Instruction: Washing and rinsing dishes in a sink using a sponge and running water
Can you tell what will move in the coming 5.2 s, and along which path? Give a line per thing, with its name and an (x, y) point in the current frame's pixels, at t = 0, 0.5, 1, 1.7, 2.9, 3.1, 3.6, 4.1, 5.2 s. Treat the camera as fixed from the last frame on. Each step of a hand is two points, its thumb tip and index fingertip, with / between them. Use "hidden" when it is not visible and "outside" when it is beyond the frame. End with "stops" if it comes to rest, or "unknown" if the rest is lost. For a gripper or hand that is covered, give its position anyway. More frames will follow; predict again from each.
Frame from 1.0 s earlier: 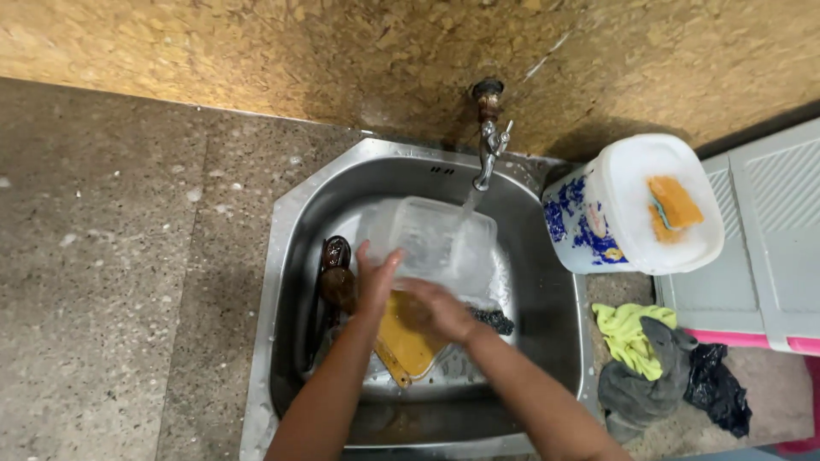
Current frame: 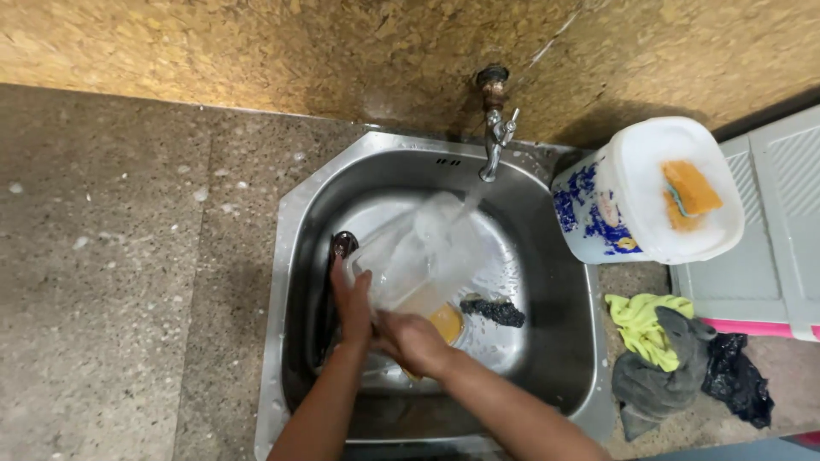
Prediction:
clear plastic food container: (416, 260) (443, 266) (439, 264) (441, 253) (438, 252) (458, 260) (452, 257) (439, 262) (448, 277)
left hand: (370, 270)/(337, 257) (397, 277)/(376, 260) (401, 278)/(369, 249) (361, 261)/(382, 265) (397, 267)/(369, 243) (403, 273)/(383, 249) (405, 276)/(378, 240) (393, 267)/(365, 240) (400, 284)/(395, 259)
right hand: (381, 326)/(384, 322) (415, 254)/(412, 251) (398, 302)/(393, 296) (482, 240)/(486, 246) (469, 196)/(459, 195) (442, 205)/(428, 211) (415, 267)/(405, 233) (397, 298)/(390, 292) (418, 335)/(411, 331)

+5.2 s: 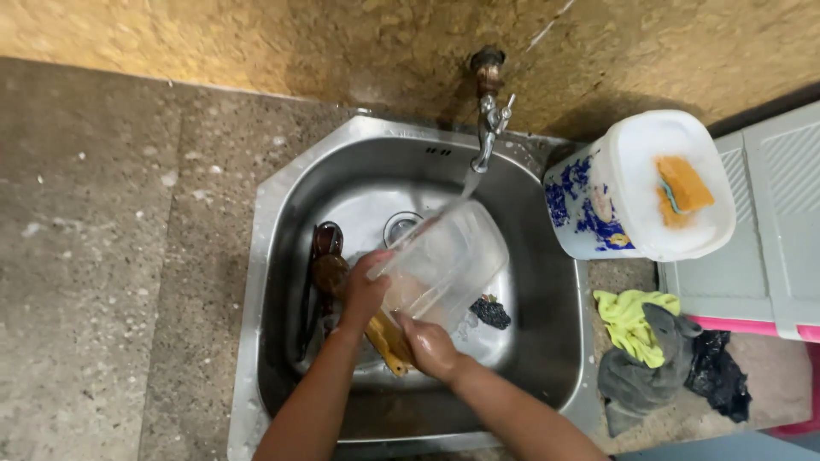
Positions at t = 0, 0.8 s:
clear plastic food container: (439, 265) (440, 241)
left hand: (391, 272)/(386, 246) (389, 262)/(402, 266)
right hand: (408, 323)/(401, 319) (497, 240)/(490, 245)

